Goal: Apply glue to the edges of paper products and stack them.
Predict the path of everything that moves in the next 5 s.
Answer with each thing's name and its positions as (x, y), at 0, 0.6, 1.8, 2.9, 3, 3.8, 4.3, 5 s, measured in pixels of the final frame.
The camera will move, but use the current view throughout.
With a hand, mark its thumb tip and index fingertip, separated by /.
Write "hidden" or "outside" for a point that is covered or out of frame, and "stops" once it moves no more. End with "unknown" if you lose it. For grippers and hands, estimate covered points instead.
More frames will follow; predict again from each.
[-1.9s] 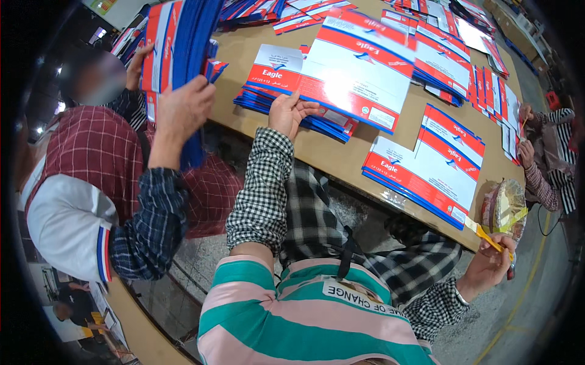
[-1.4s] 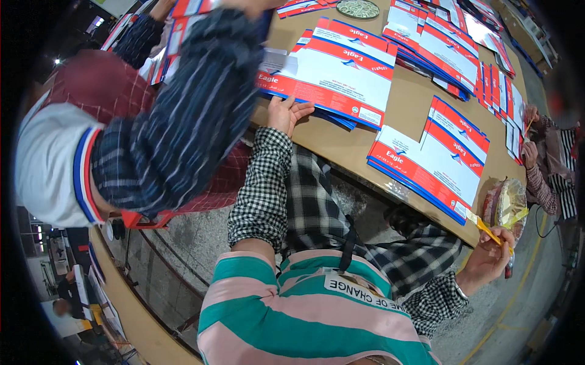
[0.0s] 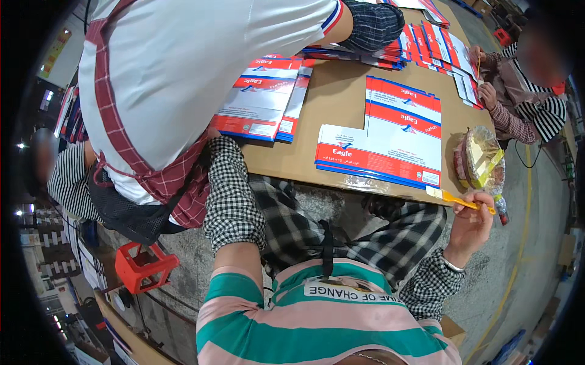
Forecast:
yellow glue brush: (460, 201) (455, 197) (414, 155) (389, 153) stops
left hand: (211, 116)/(212, 119) (305, 140)/(299, 129) (352, 169)/(349, 149) (347, 158)/(345, 154) stops
right hand: (487, 206)/(478, 195) (485, 202)/(476, 189) (438, 149)/(427, 149) (406, 141)/(399, 145) (405, 142)/(397, 145) (403, 147)/(395, 147) stops

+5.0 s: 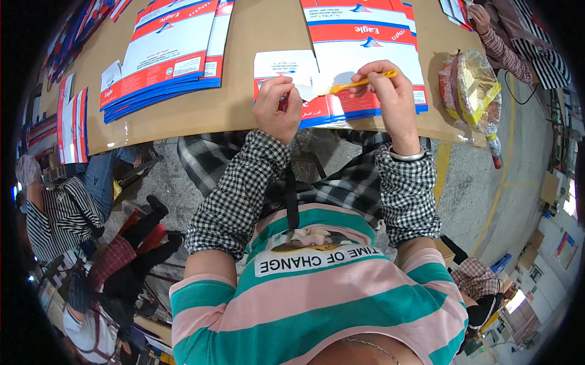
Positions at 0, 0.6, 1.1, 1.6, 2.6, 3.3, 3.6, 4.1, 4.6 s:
yellow glue brush: (356, 83) (356, 84) (362, 76) (356, 73) (358, 73) (350, 70) (348, 69) (366, 61) (419, 103)
right hand: (371, 73)/(360, 71) (371, 75)/(360, 72) (382, 67)/(371, 66) (377, 59)/(366, 63) (379, 57)/(369, 62) (367, 56)/(356, 60) (363, 56)/(354, 60) (390, 51)/(377, 53) (449, 108)/(439, 99)

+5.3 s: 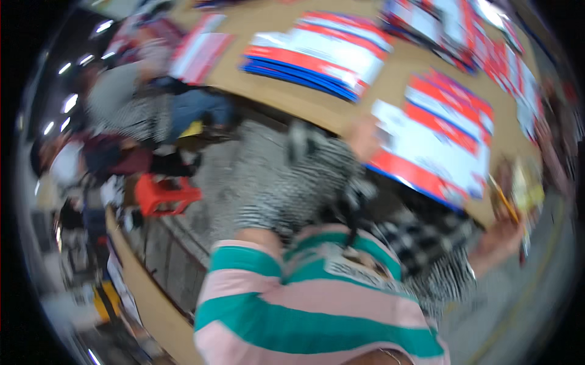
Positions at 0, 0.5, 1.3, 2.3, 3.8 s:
yellow glue brush: (503, 198) (503, 202) (515, 208) (500, 185) (496, 192)
flat Eagle carton: (431, 151) (438, 153) (371, 57) (332, 47) (328, 51)
left hand: (378, 139)/(378, 125) (364, 155)/(358, 155) (286, 79)/(289, 73) (312, 50)/(293, 39) (299, 63)/(299, 70)
right hand: (522, 224)/(517, 209) (524, 226)/(518, 210) (534, 234)/(529, 215) (528, 208)/(518, 193) (520, 212)/(512, 198)

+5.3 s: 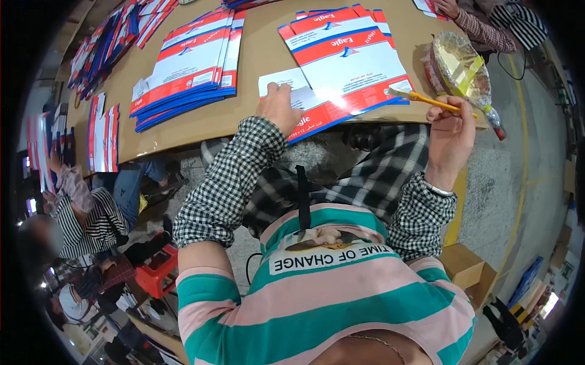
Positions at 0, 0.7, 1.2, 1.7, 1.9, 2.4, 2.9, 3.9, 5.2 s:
yellow glue brush: (428, 100) (409, 92) (352, 76) (341, 79) (342, 79) (344, 73) (344, 76) (343, 77) (341, 73)
flat Eagle carton: (349, 71) (356, 72) (354, 64) (349, 64) (348, 65) (346, 62) stops
left hand: (300, 114)/(287, 91) (297, 84)/(291, 87) (293, 89)/(292, 89) (294, 92)/(292, 91) stops
right hand: (468, 106)/(451, 98) (446, 90)/(430, 86) (375, 64)/(365, 68) (361, 62)/(352, 70) (362, 63)/(353, 69) (360, 68)/(350, 64) (363, 66)/(354, 64) (359, 63)/(350, 66) (359, 58)/(349, 63)

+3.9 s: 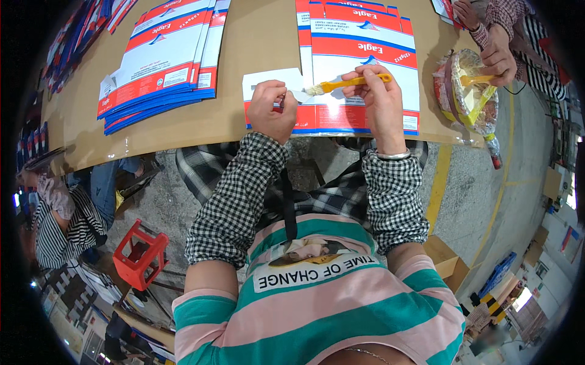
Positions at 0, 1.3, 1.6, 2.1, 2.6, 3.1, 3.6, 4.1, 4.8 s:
yellow glue brush: (347, 83) (348, 80) (346, 85) (346, 84) (348, 85) (351, 88) (348, 92) (345, 98) (357, 89)
right hand: (369, 70)/(357, 71) (371, 67)/(359, 69) (363, 69)/(353, 72) (364, 73)/(355, 75) (358, 75)/(351, 77) (366, 83)/(357, 77) (359, 94)/(349, 82) (356, 100)/(342, 90) (370, 92)/(358, 83)

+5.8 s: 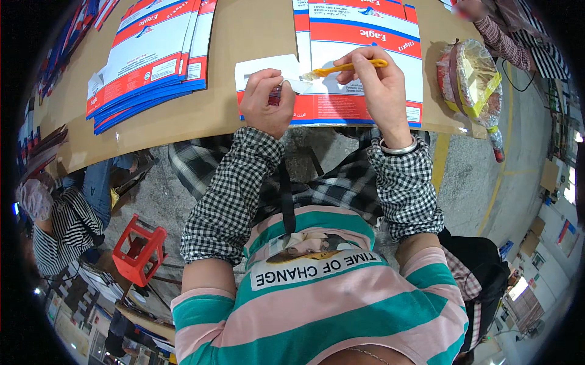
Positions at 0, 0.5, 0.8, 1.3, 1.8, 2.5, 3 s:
yellow glue brush: (343, 68) (343, 68) (342, 68) (343, 69) (344, 69) (401, 80) (422, 117)
left hand: (287, 83)/(283, 79) (287, 83)/(282, 78) (286, 82)/(281, 78) (285, 81)/(282, 77) (284, 80)/(281, 76) (291, 74)/(280, 64) (289, 97)/(287, 101)
right hand: (358, 57)/(348, 58) (356, 58)/(349, 58) (356, 57)/(348, 58) (360, 54)/(351, 56) (366, 52)/(354, 55) (433, 72)/(419, 68) (452, 118)/(442, 112)

